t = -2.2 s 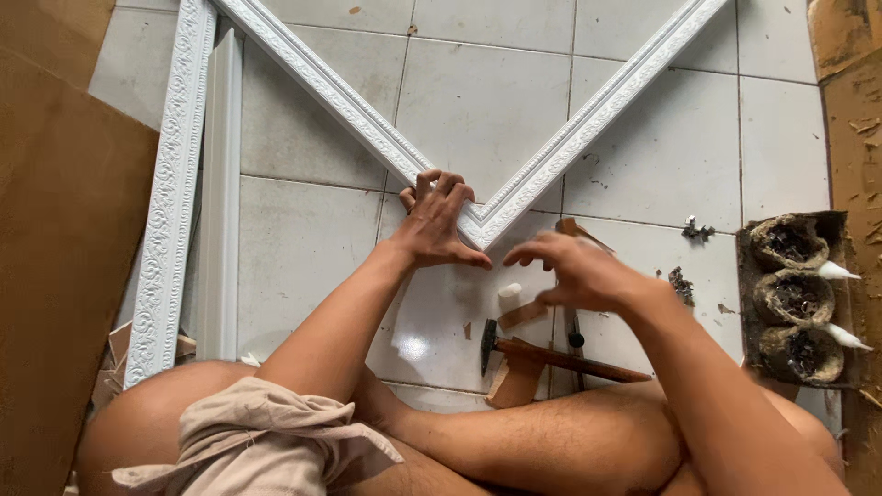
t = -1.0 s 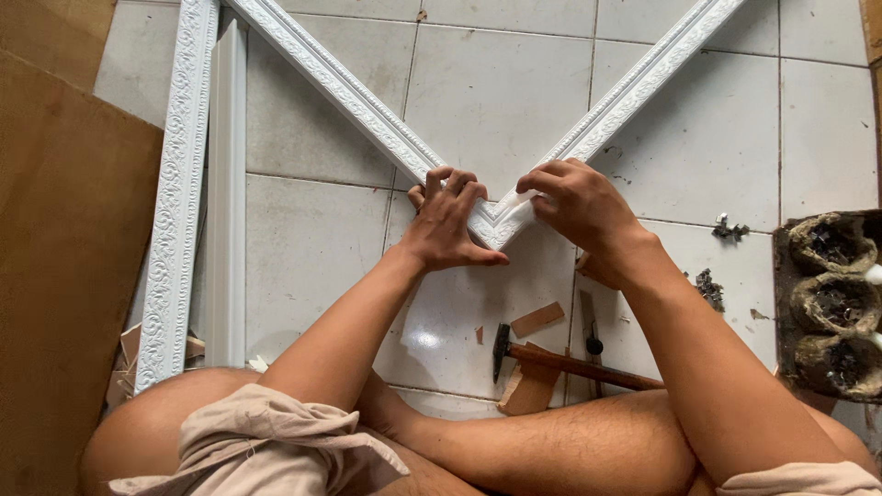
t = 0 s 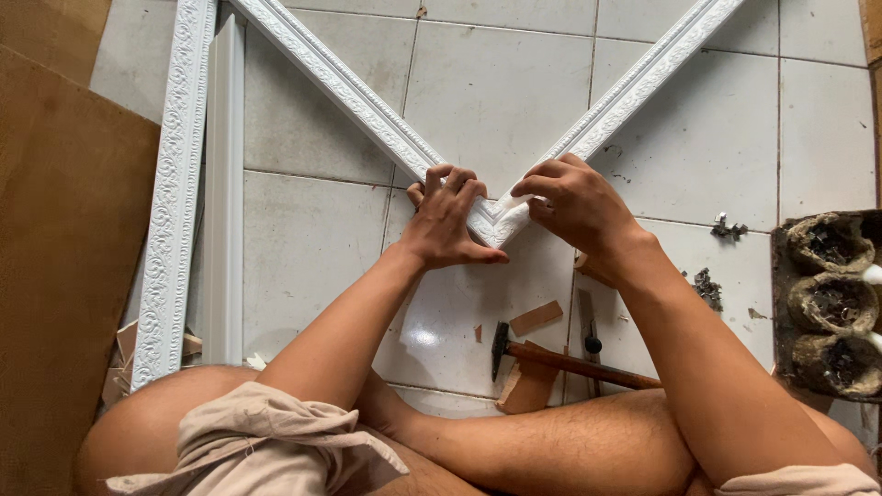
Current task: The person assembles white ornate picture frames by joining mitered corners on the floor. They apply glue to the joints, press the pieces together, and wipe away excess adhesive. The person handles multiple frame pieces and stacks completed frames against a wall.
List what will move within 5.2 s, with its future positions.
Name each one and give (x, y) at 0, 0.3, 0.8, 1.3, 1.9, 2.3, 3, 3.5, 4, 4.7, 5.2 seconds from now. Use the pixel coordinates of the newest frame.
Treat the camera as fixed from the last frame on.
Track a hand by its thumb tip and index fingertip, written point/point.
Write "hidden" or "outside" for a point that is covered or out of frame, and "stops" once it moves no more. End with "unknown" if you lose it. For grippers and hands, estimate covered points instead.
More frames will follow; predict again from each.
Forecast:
small white glue bottle: (511, 203) (511, 204) (658, 137) (684, 172) stops
short white ornate frame piece: (225, 193) (225, 193) (225, 193) (225, 193) (225, 193) (225, 193) (225, 193) (225, 193) (225, 193) (203, 118) (285, 133)
left hand: (508, 261)/(485, 201) (508, 260)/(485, 201) (508, 261)/(485, 202) (507, 263)/(487, 201) (509, 259)/(485, 199) (510, 253)/(488, 192) (459, 329)/(425, 342) (426, 352)/(421, 293) (269, 225)/(235, 200) (194, 147)/(220, 155) (372, 172)/(327, 150)
right hand: (528, 202)/(516, 195) (527, 202)/(515, 194) (639, 154)/(646, 124) (684, 196)/(738, 180) (532, 196)/(524, 194) (534, 191)/(523, 191) (509, 298)/(514, 319) (499, 330)/(497, 318) (336, 250)/(338, 241) (207, 335)/(275, 317) (392, 269)/(375, 298)

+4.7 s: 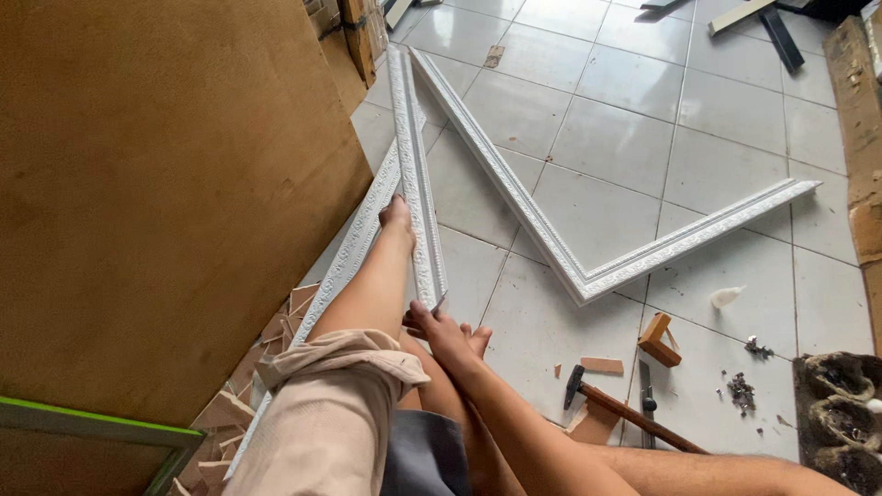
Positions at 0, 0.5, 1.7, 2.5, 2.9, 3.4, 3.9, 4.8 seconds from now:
small white glue bottle: (724, 296) (724, 296) (724, 296) (724, 296) (724, 296) (726, 344) stops
short white ornate frame piece: (416, 179) (484, 196) (596, 239) (650, 289) (688, 284) (723, 278) (724, 288) (749, 284)
left hand: (403, 193)/(409, 204) (516, 237)/(482, 219) (546, 221)/(539, 226) (537, 301)/(530, 317) (573, 315)/(568, 313) (594, 315)/(595, 326) (584, 352)/(573, 321) (562, 313)/(559, 289)
right hand: (422, 286)/(435, 304) (526, 294)/(507, 311) (791, 310)/(781, 305) (678, 280)/(673, 297) (709, 320)/(716, 318) (719, 344)/(722, 339) (679, 337)/(683, 342) (603, 338)/(611, 329)

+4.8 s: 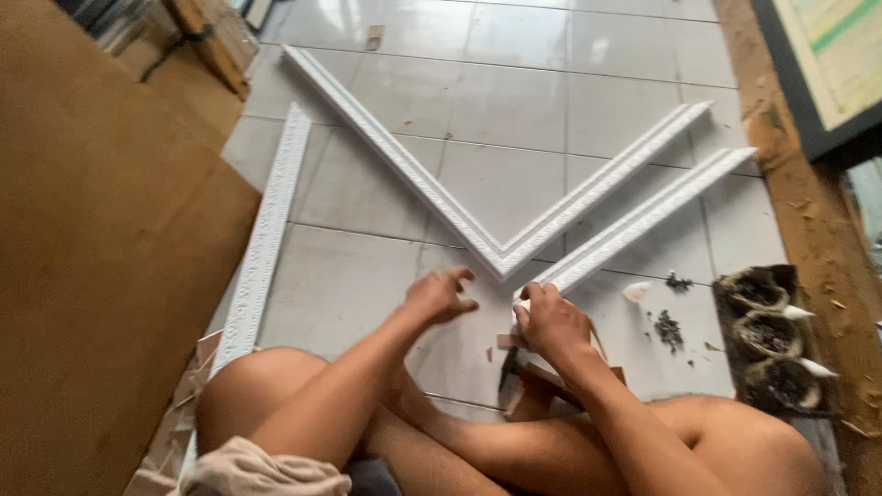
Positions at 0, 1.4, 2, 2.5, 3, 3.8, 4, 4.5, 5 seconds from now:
short white ornate frame piece: (634, 227) (612, 230) (628, 231) (612, 213) (606, 207) (602, 213) (601, 215) stops
long white ornate frame piece: (265, 237) (330, 158) (384, 183) (393, 171) (395, 173) (405, 190) (406, 190) (412, 194) (412, 196)
left hand: (471, 298)/(467, 273) (394, 233)/(378, 230) (455, 318)/(458, 273) (496, 338)/(481, 268) (499, 340)/(478, 267) (503, 339)/(481, 279) (504, 338)/(484, 276) stops
right hand: (518, 312)/(526, 300) (385, 271)/(407, 248) (541, 297)/(538, 295) (525, 284)/(525, 281) (528, 279)/(526, 279) (526, 282)/(528, 280) (524, 282)/(525, 283) (525, 283)/(526, 282) (513, 294)/(512, 289)

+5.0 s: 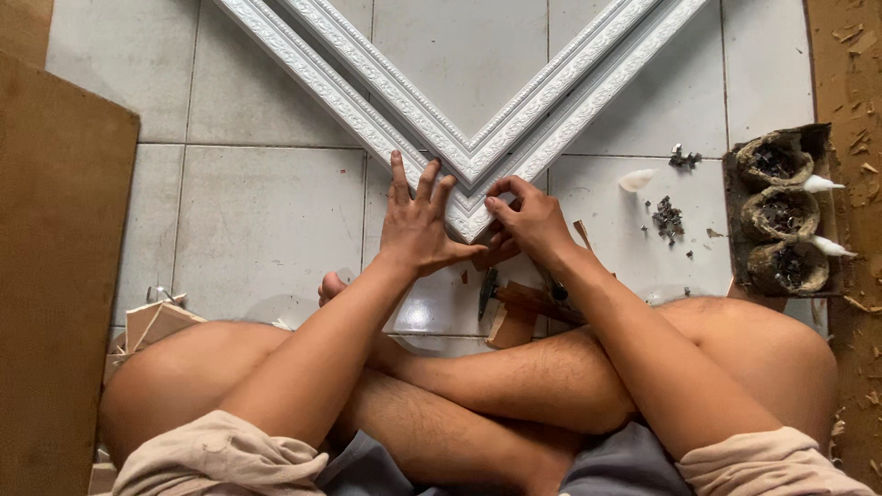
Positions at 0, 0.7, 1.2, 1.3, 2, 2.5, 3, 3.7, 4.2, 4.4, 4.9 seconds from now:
small white glue bottle: (634, 180) (634, 180) (557, 181) (522, 203) (501, 238) (497, 237) (495, 235) (496, 231) (499, 232) (551, 189) (591, 188)
short white ornate frame piece: (606, 94) (591, 103) stops
long white ornate frame piece: (324, 83) (319, 78) (314, 87) (315, 89) (329, 99) (329, 101) (330, 102) (329, 101) (328, 99) (327, 99) (320, 93)
right hand: (484, 203)/(484, 195) (721, 159)/(728, 136) (550, 182)/(545, 170) (512, 211)/(512, 193) (494, 247)/(497, 237) (491, 250)/(493, 235) (488, 247)/(492, 239) (486, 239)/(492, 233) (489, 237)/(492, 231) (542, 198)/(543, 189) (603, 211)/(610, 170)

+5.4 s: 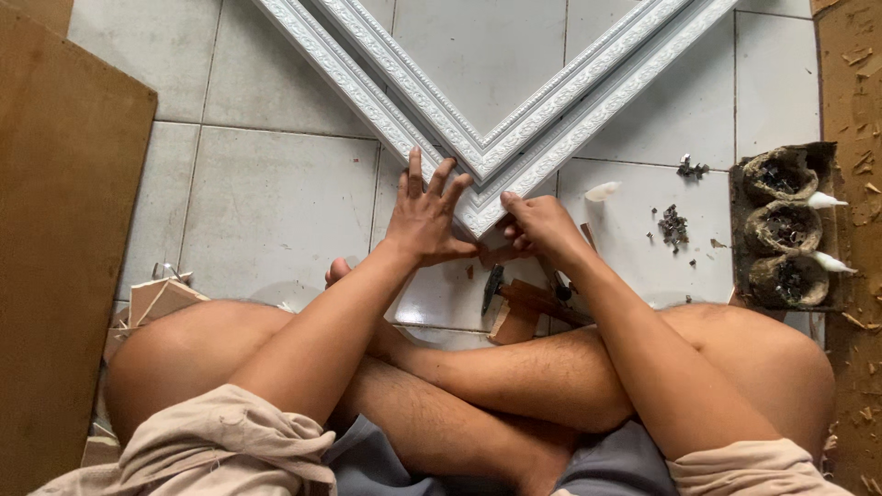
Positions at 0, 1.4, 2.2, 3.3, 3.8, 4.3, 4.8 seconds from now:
small white glue bottle: (601, 192) (601, 192) (601, 192) (572, 179) (522, 198) (510, 203) (504, 210)
short white ornate frame piece: (609, 102) (610, 101) (633, 111) (626, 103) stops
long white ornate frame piece: (342, 83) (342, 81) (325, 74) (320, 71) (332, 77) (333, 81) (337, 83)
right hand: (499, 195)/(500, 224) (503, 194)/(495, 224) (522, 208)/(520, 231) (562, 182)/(574, 176) (517, 208)/(513, 186) (513, 208)/(504, 193) (512, 207)/(501, 197)

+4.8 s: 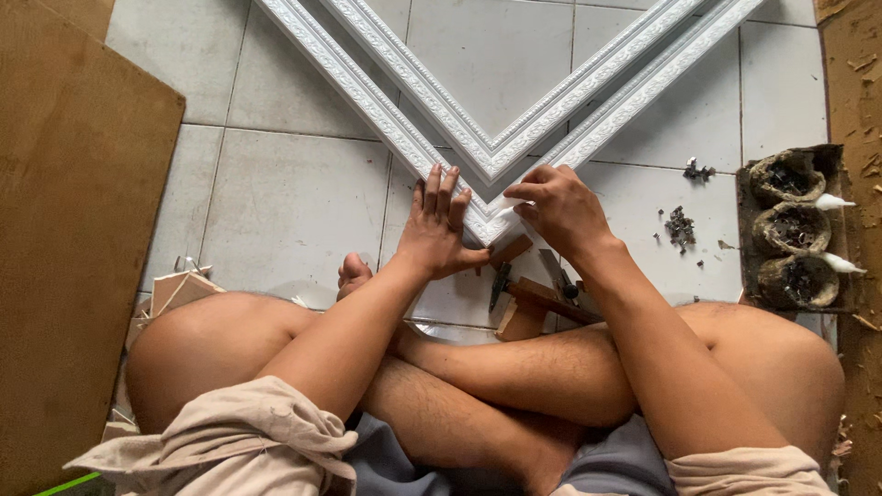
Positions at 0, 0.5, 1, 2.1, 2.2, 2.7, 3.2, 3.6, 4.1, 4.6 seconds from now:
small white glue bottle: (513, 209) (508, 214) (508, 215) (630, 163) (630, 163) (630, 163) (630, 163) (630, 161) (628, 188) (648, 198)
long white ornate frame piece: (354, 88) (355, 90) (355, 91) (347, 81) (348, 82) (350, 82) (349, 81) (342, 73) (339, 73) (324, 66)
left hand: (489, 256)/(467, 195) (488, 257)/(467, 195) (491, 254)/(467, 194) (476, 244)/(471, 184) (475, 245)/(470, 185) (473, 245)/(473, 192) (495, 259)/(477, 199) (500, 243)/(474, 198) stops
right hand: (520, 206)/(509, 197) (521, 209)/(512, 203) (523, 206)/(513, 203) (537, 189)/(538, 209) (523, 193)/(527, 219) (522, 196)/(524, 222) (522, 197)/(521, 222) (637, 140)/(634, 157) (630, 170)/(649, 170) (650, 189)/(670, 177)

